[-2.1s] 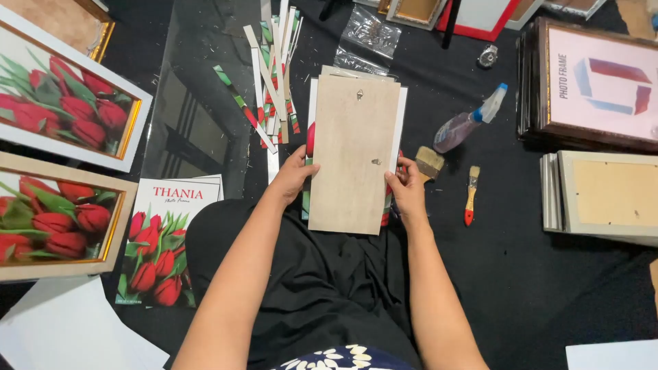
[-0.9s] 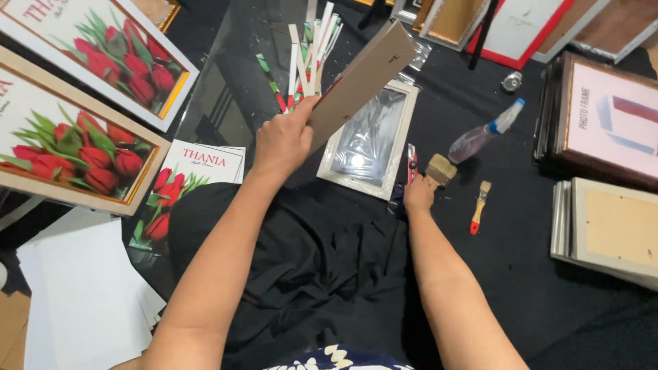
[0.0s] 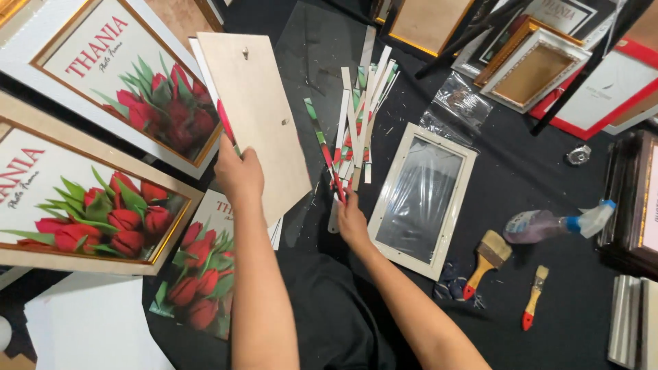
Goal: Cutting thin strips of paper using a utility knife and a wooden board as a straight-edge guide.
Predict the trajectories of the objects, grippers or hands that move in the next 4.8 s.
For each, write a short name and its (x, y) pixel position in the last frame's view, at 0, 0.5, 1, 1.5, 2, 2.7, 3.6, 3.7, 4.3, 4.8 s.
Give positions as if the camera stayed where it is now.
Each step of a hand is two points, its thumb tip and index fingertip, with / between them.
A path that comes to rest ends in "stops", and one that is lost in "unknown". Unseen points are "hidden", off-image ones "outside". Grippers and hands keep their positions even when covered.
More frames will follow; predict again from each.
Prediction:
wooden backing board with tulip-print paper: (257, 123) (240, 96) (291, 92) (286, 141) (281, 133) stops
red utility knife: (340, 189) (341, 139) (348, 136) (327, 147) (315, 146) (318, 140) (314, 145) (313, 147) (314, 143) (320, 143)
left hand: (248, 151)/(227, 134) (239, 123)/(221, 113) (272, 103)/(259, 91) (271, 148)/(252, 142) (259, 140)/(248, 134) (260, 139)/(248, 131) (282, 157)/(265, 134) (281, 160)/(266, 135) (276, 157)/(262, 135) (281, 164)/(262, 135)
right hand: (340, 202)/(345, 190) (334, 152)/(343, 133) (344, 147)/(346, 144) (324, 160)/(330, 153) (315, 160)/(319, 153) (315, 157)/(321, 152) (312, 163)/(318, 157) stops

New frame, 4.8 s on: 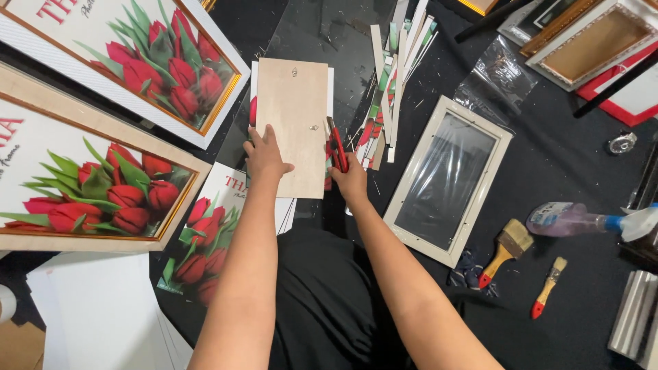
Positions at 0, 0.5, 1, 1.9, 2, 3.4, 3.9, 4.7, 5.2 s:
left hand: (290, 167)/(267, 129) (289, 167)/(264, 129) (169, 245)/(164, 240) (159, 258)/(151, 262) (161, 258)/(152, 263) (162, 252)/(161, 257) (177, 249)/(167, 247) (269, 167)/(248, 141) (270, 165)/(254, 145)

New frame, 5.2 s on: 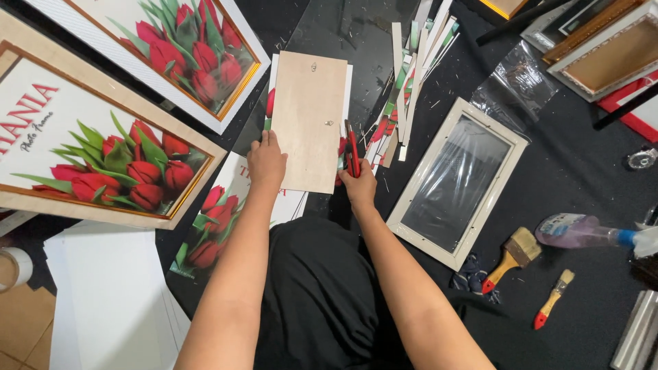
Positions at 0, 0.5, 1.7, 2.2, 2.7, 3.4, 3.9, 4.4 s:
red utility knife: (353, 150) (363, 150) (365, 152) (374, 121) (353, 78) (348, 83) (347, 109) (342, 142)
left hand: (285, 155)/(271, 134) (284, 156)/(269, 133) (304, 160)/(318, 119) (302, 157)/(320, 116) stops
right hand: (340, 171)/(350, 163) (345, 167)/(354, 163) (356, 159)/(358, 159) (369, 129)/(368, 132) (352, 91)/(358, 87) (346, 99)/(354, 88) (344, 123)/(352, 111) (340, 161)/(346, 147)

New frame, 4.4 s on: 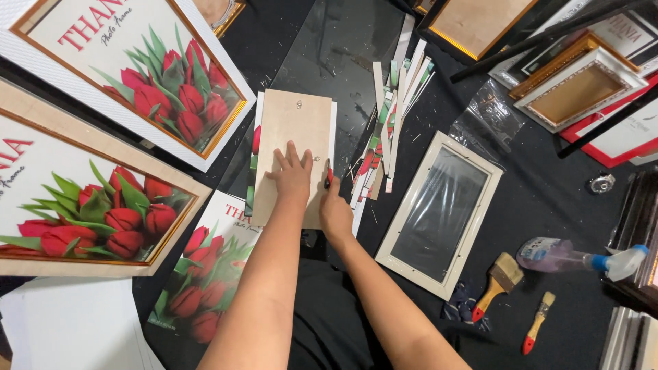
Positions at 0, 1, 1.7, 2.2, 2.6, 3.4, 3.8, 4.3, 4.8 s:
red utility knife: (329, 177) (332, 113) (330, 162) (341, 155) (332, 112) (332, 144) (330, 174) (346, 145) (332, 113)
right hand: (329, 196)/(333, 181) (330, 127)/(337, 118) (329, 179)/(334, 165) (334, 168)/(342, 157) (334, 124)/(339, 118) (332, 161)/(337, 148) (330, 192)/(335, 178) (338, 157)/(346, 147) (332, 126)/(336, 119)

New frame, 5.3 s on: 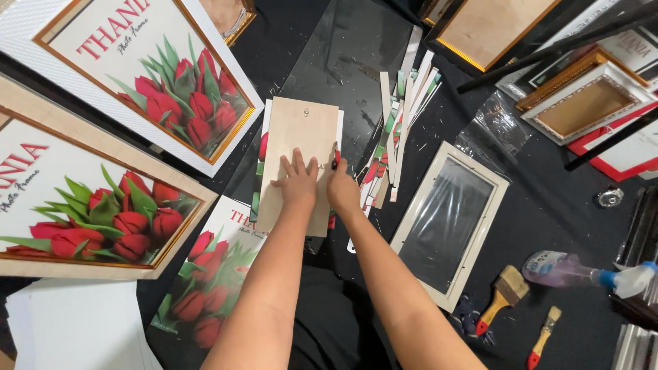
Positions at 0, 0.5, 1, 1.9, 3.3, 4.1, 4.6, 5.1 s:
red utility knife: (336, 158) (336, 197) (355, 139) (339, 129) (343, 210) (347, 213) (353, 217) (351, 131)
right hand: (334, 174)/(340, 163) (336, 217)/(341, 203) (352, 150)/(353, 154) (336, 148)/(341, 124) (339, 221)/(352, 198) (350, 205)/(342, 229) (356, 201)/(348, 219) (349, 141)/(348, 143)

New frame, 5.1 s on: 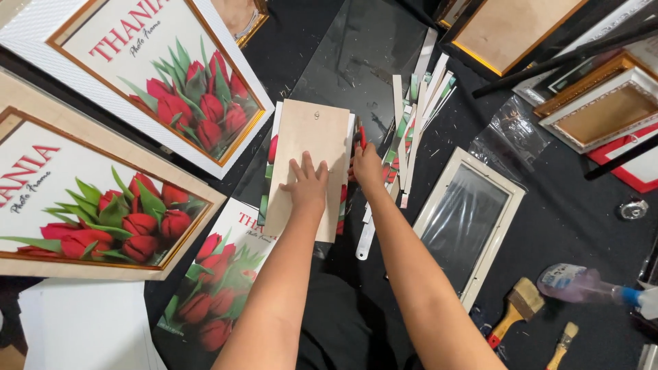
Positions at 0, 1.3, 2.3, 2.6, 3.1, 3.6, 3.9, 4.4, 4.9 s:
red utility knife: (362, 138) (349, 175) (382, 155) (374, 140) (352, 123) (350, 135) (348, 156) (344, 189) (362, 149)
right hand: (360, 147)/(359, 149) (346, 194)/(347, 193) (365, 172)/(380, 168) (349, 159)/(377, 153) (354, 142)/(361, 126) (350, 153)/(357, 134) (350, 173)/(354, 154) (346, 212)/(349, 190) (358, 163)/(365, 147)

